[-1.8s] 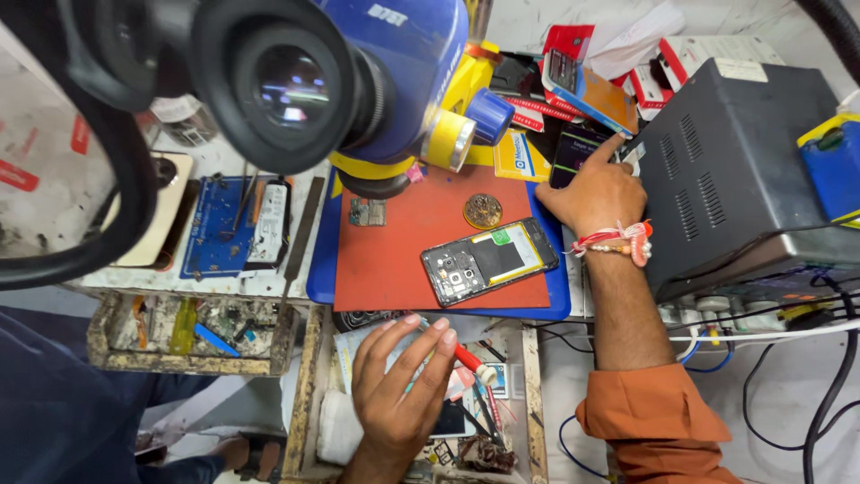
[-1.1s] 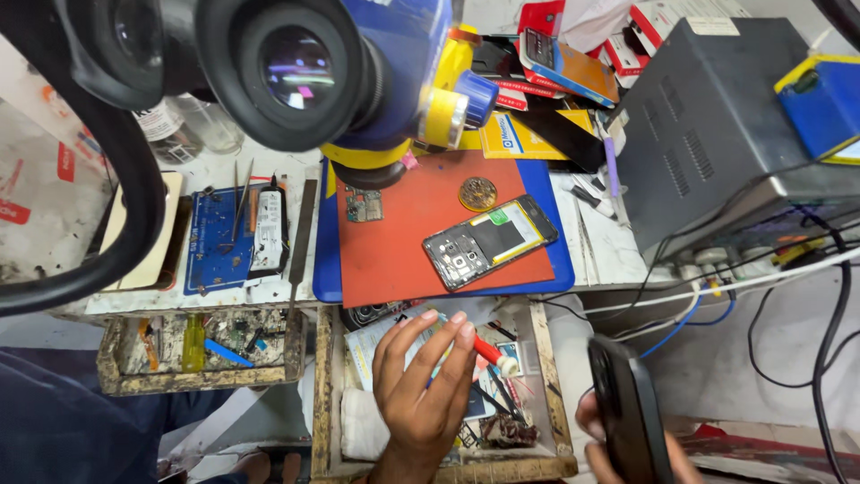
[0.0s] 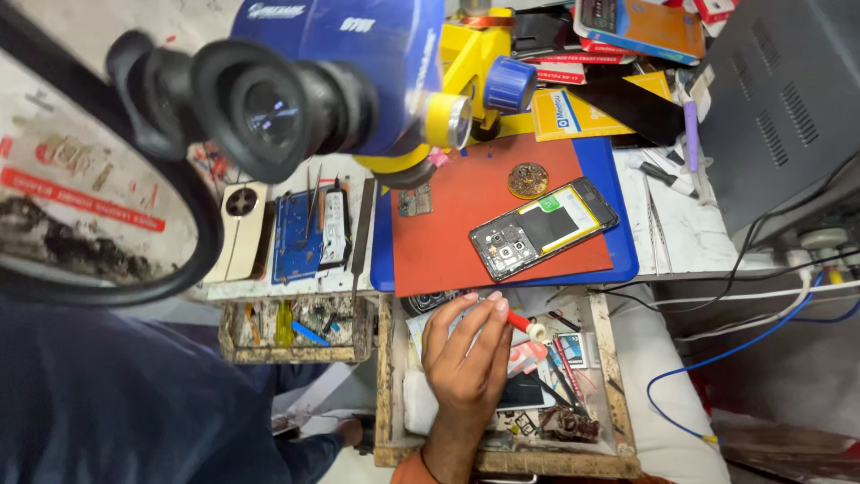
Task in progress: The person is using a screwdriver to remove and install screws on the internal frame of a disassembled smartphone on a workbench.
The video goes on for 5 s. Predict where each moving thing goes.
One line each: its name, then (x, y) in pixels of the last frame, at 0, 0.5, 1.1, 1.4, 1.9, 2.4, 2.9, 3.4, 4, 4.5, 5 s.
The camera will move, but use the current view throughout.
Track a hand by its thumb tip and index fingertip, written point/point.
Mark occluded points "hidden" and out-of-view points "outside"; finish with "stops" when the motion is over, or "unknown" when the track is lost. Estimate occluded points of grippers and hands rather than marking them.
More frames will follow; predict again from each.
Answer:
red and white screwdriver: (519, 321) (527, 331) (573, 147) (569, 147) (558, 155) (588, 148) (582, 153) (574, 169) (542, 167) (546, 151) (537, 149)
left hand: (508, 318)/(502, 299) (515, 331)/(516, 308) (510, 191)/(507, 171) (505, 197)/(504, 183) (506, 206)/(504, 197) (496, 203)/(491, 202) (507, 207)/(504, 201) (507, 211)/(508, 203) (504, 213)/(503, 205) (498, 214)/(501, 171) (500, 216)/(499, 177)
right hand: (567, 297)/(570, 259) (541, 373)/(573, 322) (565, 153)/(594, 118) (555, 153)/(593, 126) (544, 166)/(577, 131) (578, 153)/(617, 135) (572, 161)/(611, 138) (566, 183)/(608, 148) (532, 193)/(567, 148) (536, 171)/(563, 117) (529, 172)/(552, 113)

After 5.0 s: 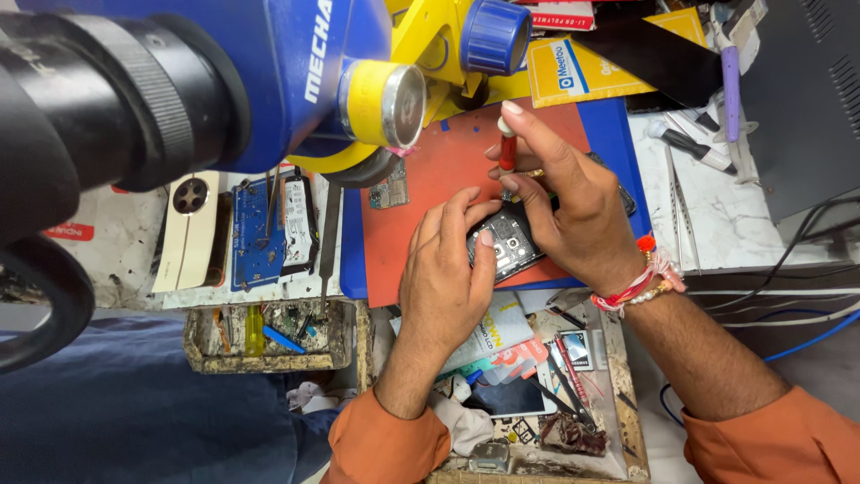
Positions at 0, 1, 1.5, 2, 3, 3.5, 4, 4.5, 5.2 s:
red and white screwdriver: (508, 152) (506, 160) (511, 160) (497, 167) (536, 157) (527, 163) (530, 162) (545, 153) (566, 157)
left hand: (486, 235)/(474, 189) (487, 244)/(477, 189) (477, 243)/(472, 203) (480, 239)/(475, 204) (498, 228)/(491, 208) (490, 230)/(486, 226) (496, 232)/(493, 223) (486, 234)/(478, 234) (499, 236)/(495, 226)
right hand: (507, 176)/(512, 107) (511, 178)/(505, 128) (501, 180)/(510, 119) (510, 193)/(495, 142) (502, 195)/(566, 114) (497, 210)/(548, 118) (499, 209)/(550, 116) (513, 195)/(575, 104) (536, 196)/(604, 125)

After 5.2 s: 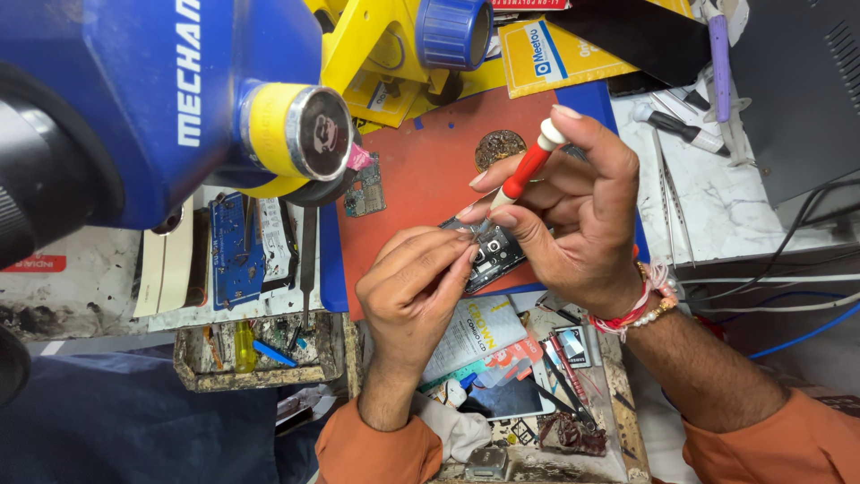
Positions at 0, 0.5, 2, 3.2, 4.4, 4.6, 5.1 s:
red and white screwdriver: (527, 168) (520, 180) (486, 224) (485, 217) (485, 221) (477, 247) (475, 231)
left hand: (470, 250)/(464, 240) (467, 250)/(464, 241) (430, 237)/(434, 214) (475, 300)/(488, 273) (476, 301)/(484, 276) (476, 301)/(481, 281) (484, 299)/(482, 270)
right hand: (503, 208)/(560, 133) (491, 220)/(554, 148) (482, 250)/(485, 188) (481, 249)/(487, 179) (480, 251)/(488, 183) (481, 258)/(474, 226) (497, 253)/(476, 219)

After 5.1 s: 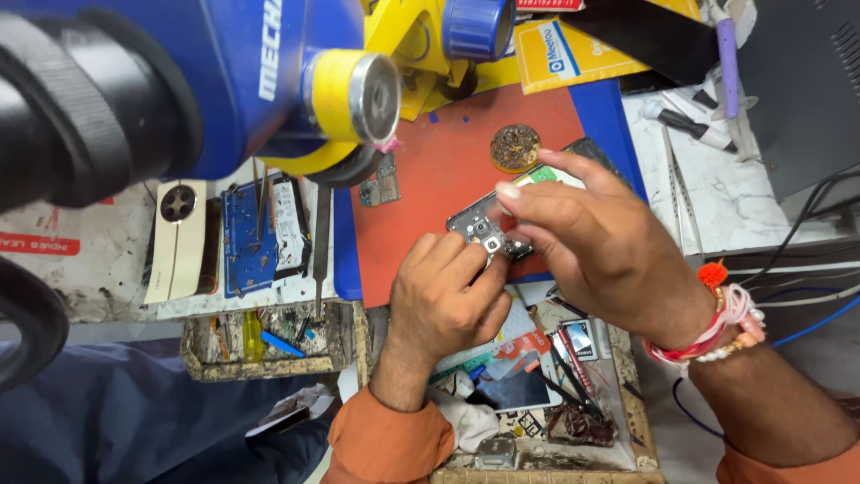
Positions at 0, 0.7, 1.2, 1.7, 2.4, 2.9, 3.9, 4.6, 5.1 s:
red and white screwdriver: (505, 212) (499, 226) (499, 228) (499, 219) (495, 187) (503, 172) (529, 172) (511, 174) (488, 188)
left hand: (503, 285)/(503, 256) (463, 262)/(466, 232) (470, 266)/(470, 235) (479, 263)/(480, 237) (480, 241)/(472, 235) (447, 235)/(440, 245) (472, 236)/(465, 232) (465, 234)/(459, 218) (449, 228)/(452, 212)
right hand: (522, 236)/(511, 198) (490, 243)/(493, 199) (506, 245)/(494, 196) (503, 243)/(496, 183) (494, 215)/(505, 142) (496, 203)/(520, 125) (513, 201)/(561, 136) (498, 202)/(524, 135) (488, 213)/(491, 149)

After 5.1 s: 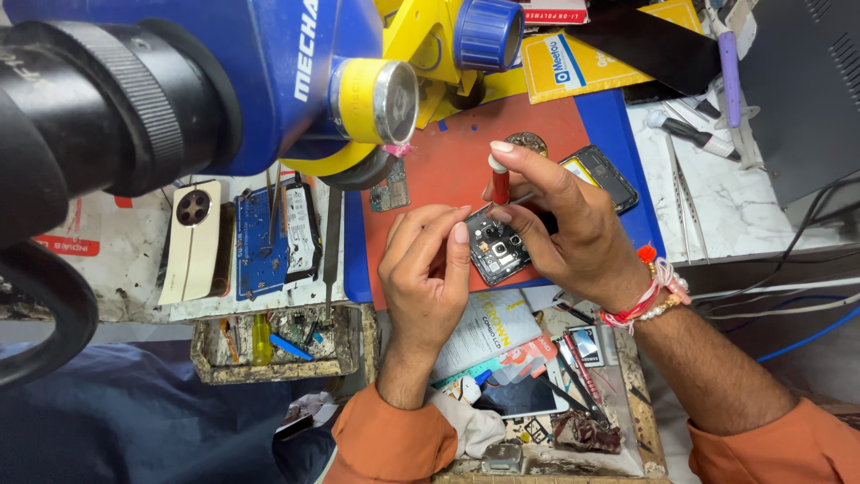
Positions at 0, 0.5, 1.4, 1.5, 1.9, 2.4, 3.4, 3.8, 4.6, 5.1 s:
red and white screwdriver: (500, 187) (495, 194) (508, 194) (497, 198) (487, 197) (491, 205) (515, 173) (516, 169) (550, 150) (551, 156)
left hand: (462, 227)/(465, 211) (463, 227)/(466, 211) (466, 233)/(470, 208) (466, 233)/(470, 208) (455, 229)/(451, 195) (461, 229)/(459, 206) (479, 232)/(476, 226) (474, 230)/(473, 228) (480, 235)/(476, 231) (478, 236)/(473, 225)
right hand: (499, 212)/(504, 149) (495, 220)/(496, 158) (499, 216)/(511, 169) (504, 213)/(495, 165) (500, 226)/(492, 175) (492, 224)/(484, 172) (502, 200)/(535, 136) (499, 203)/(534, 128) (526, 177)/(585, 114) (521, 178)/(584, 125)

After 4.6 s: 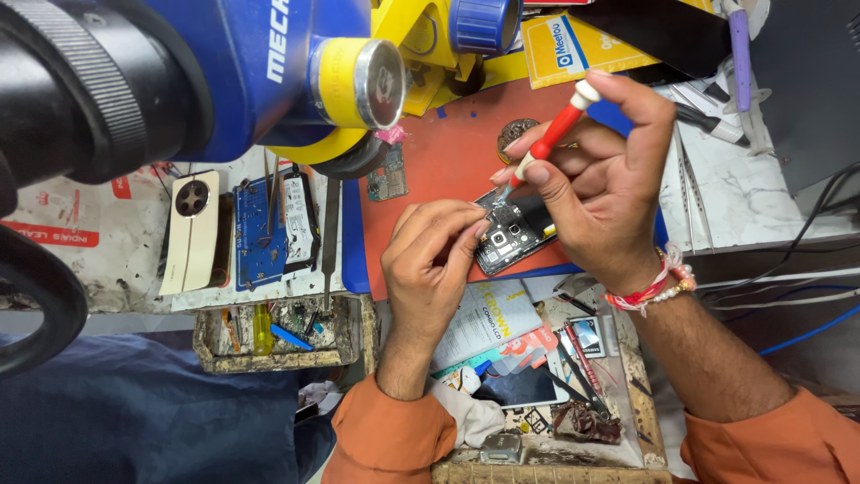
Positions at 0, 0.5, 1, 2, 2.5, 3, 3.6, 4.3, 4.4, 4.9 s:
red and white screwdriver: (554, 133) (554, 139) (539, 147) (534, 160) (487, 179) (476, 196) (464, 210) (483, 198) (469, 204) (465, 205)
left hand: (481, 223)/(476, 220) (479, 224)/(473, 213) (477, 225)/(465, 213) (473, 223)/(464, 215) (414, 224)/(423, 171) (416, 224)/(430, 179) (411, 227)/(423, 177) (409, 231)/(424, 176) (410, 230)/(424, 175) (420, 230)/(429, 173)
right hand: (529, 162)/(591, 95) (523, 164)/(590, 106) (511, 173)/(575, 112) (513, 181)/(570, 125) (488, 201)/(494, 143) (468, 223)/(475, 159) (464, 221)/(452, 182) (471, 224)/(477, 167) (477, 223)/(469, 185) (476, 230)/(461, 175)

